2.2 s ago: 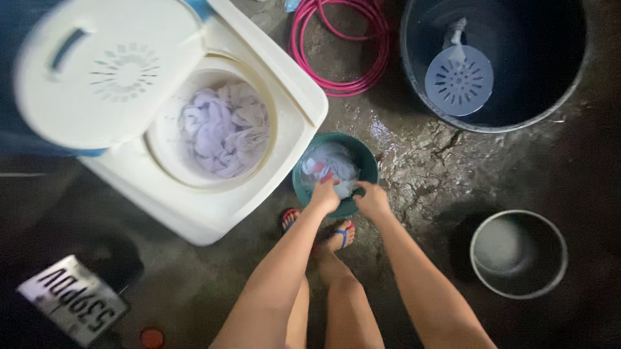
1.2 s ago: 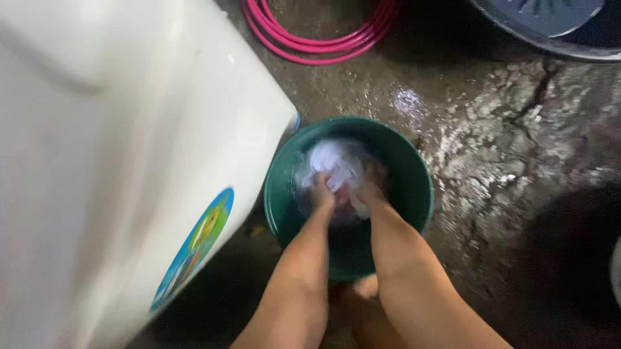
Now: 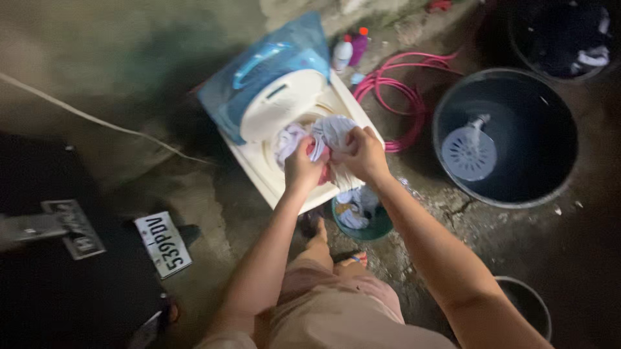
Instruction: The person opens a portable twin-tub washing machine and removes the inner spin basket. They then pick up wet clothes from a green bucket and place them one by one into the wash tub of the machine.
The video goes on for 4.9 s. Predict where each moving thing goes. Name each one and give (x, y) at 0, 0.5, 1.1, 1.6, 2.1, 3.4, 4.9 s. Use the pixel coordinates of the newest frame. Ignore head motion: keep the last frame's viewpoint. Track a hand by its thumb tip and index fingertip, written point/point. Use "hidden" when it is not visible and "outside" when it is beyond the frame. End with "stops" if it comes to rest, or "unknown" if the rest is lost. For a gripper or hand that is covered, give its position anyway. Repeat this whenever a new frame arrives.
pink-red garment: (321, 163) (311, 158) (315, 155) (319, 156) (306, 170) (306, 151) (311, 188)
off-white cloth: (338, 139) hidden hidden hidden hidden hidden (312, 141)
pale lavender-white garment: (290, 142) (273, 186) stops
left hand: (327, 155)/(316, 143) (297, 143)/(295, 140) (308, 160)/(290, 145) (301, 142)/(303, 140) (309, 155)/(303, 139) (299, 137)/(297, 119) (306, 166)/(310, 143)
right hand: (337, 161)/(350, 145) (314, 169)/(319, 157) (321, 150)/(321, 147) (333, 144)/(332, 138) (305, 166)/(302, 145) (316, 138)/(316, 124) (328, 146)/(325, 153)

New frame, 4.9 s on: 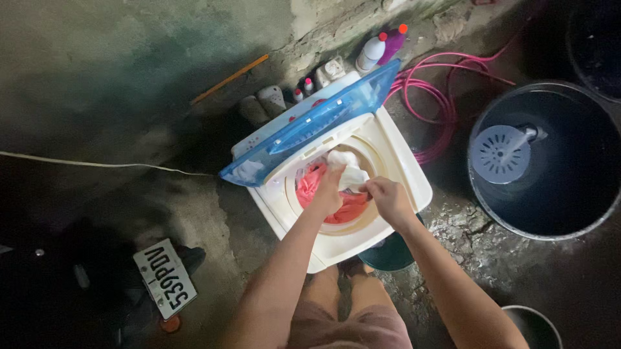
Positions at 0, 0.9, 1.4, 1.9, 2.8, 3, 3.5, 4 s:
off-white cloth: (347, 171) (381, 203) (382, 211) (346, 164) (348, 146) (352, 166) stops
pale lavender-white garment: outside outside outside outside (331, 130) (330, 135) (346, 196) (358, 236)
left hand: (335, 193)/(343, 168) (368, 212)/(374, 193) (358, 187)/(357, 173) (336, 180)/(338, 173) (326, 162)/(312, 155) (326, 177)/(317, 178) (319, 181)/(310, 170) (300, 187)/(300, 185)
right hand: (370, 184)/(364, 189) (377, 214)/(388, 196) (402, 268)/(407, 241) (363, 185)/(364, 171) (346, 161)/(348, 152) (343, 167)/(340, 153) (361, 187)/(352, 172) (410, 208)/(391, 193)

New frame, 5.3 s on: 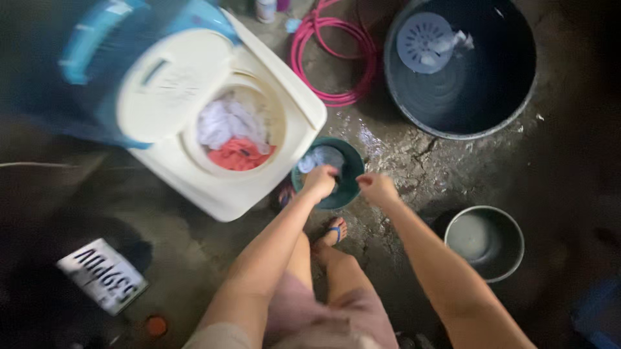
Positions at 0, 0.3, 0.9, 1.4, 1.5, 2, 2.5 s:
small white garment: (328, 158) (328, 158) (327, 178) (335, 159) (337, 156) (359, 172) (357, 143)
left hand: (333, 177)/(336, 172) (327, 186)/(324, 173) (322, 173)/(319, 170) (328, 176)/(326, 169) (331, 178)/(327, 167) (361, 174)/(362, 153) (350, 130)/(348, 109)
right hand: (362, 185)/(359, 181) (340, 184)/(341, 178) (333, 173)/(336, 168) (336, 174)/(337, 169) (338, 173)/(339, 168) (373, 169)/(370, 160) (355, 160)/(373, 142)

